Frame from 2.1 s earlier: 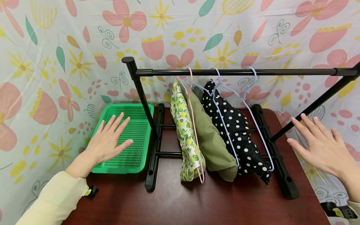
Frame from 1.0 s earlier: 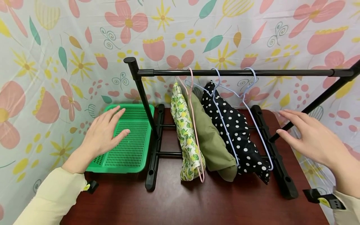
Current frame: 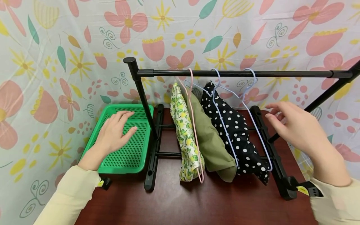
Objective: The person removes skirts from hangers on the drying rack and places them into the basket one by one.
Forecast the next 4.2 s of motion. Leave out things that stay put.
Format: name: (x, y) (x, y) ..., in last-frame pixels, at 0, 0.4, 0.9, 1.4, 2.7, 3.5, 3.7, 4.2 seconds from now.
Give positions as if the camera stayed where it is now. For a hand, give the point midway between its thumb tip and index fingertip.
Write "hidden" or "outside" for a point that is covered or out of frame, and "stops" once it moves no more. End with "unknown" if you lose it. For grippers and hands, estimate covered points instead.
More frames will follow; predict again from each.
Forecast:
left hand: (141, 120) (148, 120) (155, 120) (162, 123) (171, 128) (172, 132) stops
right hand: (272, 112) (266, 108) (255, 104) (234, 106) (205, 102) (193, 96) stops

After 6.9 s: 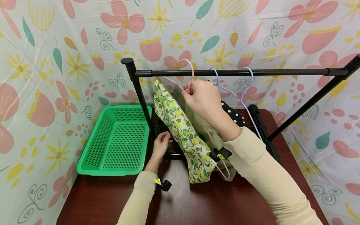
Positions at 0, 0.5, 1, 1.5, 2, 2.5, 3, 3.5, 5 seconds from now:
lemon-print skirt: (184, 133) (183, 133) (183, 133) (182, 133) (181, 133) (180, 133) (179, 134) (176, 135) (167, 124)
left hand: (175, 132) (176, 130) (175, 133) (173, 134) (170, 135) (169, 133) (161, 130) (160, 125) (139, 107)
right hand: (189, 90) (189, 90) (192, 89) (193, 88) (197, 89) stops

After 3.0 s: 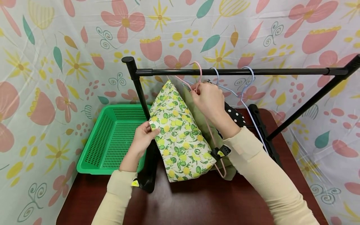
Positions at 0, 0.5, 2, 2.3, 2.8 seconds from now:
lemon-print skirt: (179, 133) (176, 135) (168, 124) (164, 123) (158, 122)
left hand: (161, 129) (160, 125) (139, 106) (131, 105) (117, 103)

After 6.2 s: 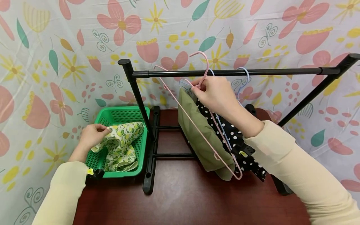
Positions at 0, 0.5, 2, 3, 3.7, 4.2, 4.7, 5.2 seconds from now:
lemon-print skirt: (119, 144) (122, 147) (111, 149) stops
pink hanger: (208, 112) (214, 110) (232, 109) (249, 112) (265, 115) (277, 113) (288, 111) (295, 109)
left hand: (115, 130) (116, 142) (132, 138) (143, 137) (142, 135) (144, 136) stops
right hand: (198, 87) (203, 87) (231, 96) (262, 102) (292, 102) (311, 104) (324, 109) (335, 117)

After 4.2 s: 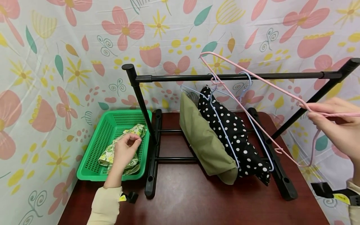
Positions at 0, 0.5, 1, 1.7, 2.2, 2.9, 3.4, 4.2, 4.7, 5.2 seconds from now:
pink hanger: (279, 116) (290, 114) (297, 113) (299, 126) (298, 130) (299, 138) (294, 140) (285, 133) (282, 125) (279, 117)
right hand: (313, 108) (326, 113) (338, 120) (342, 133) (339, 136) (331, 142) (318, 137) (296, 125) (291, 113) (284, 105)

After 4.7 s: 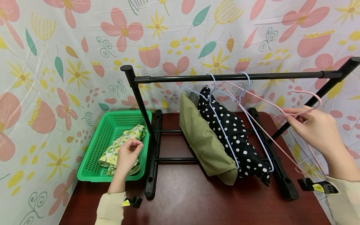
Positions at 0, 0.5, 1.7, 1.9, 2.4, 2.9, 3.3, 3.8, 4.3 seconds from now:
pink hanger: (281, 125) (279, 117) (270, 110) (268, 110) (266, 110) stops
left hand: (149, 144) (151, 145) (158, 144) (160, 144) (163, 142) stops
right hand: (291, 113) (283, 105) (271, 96) (271, 96) (268, 98) stops

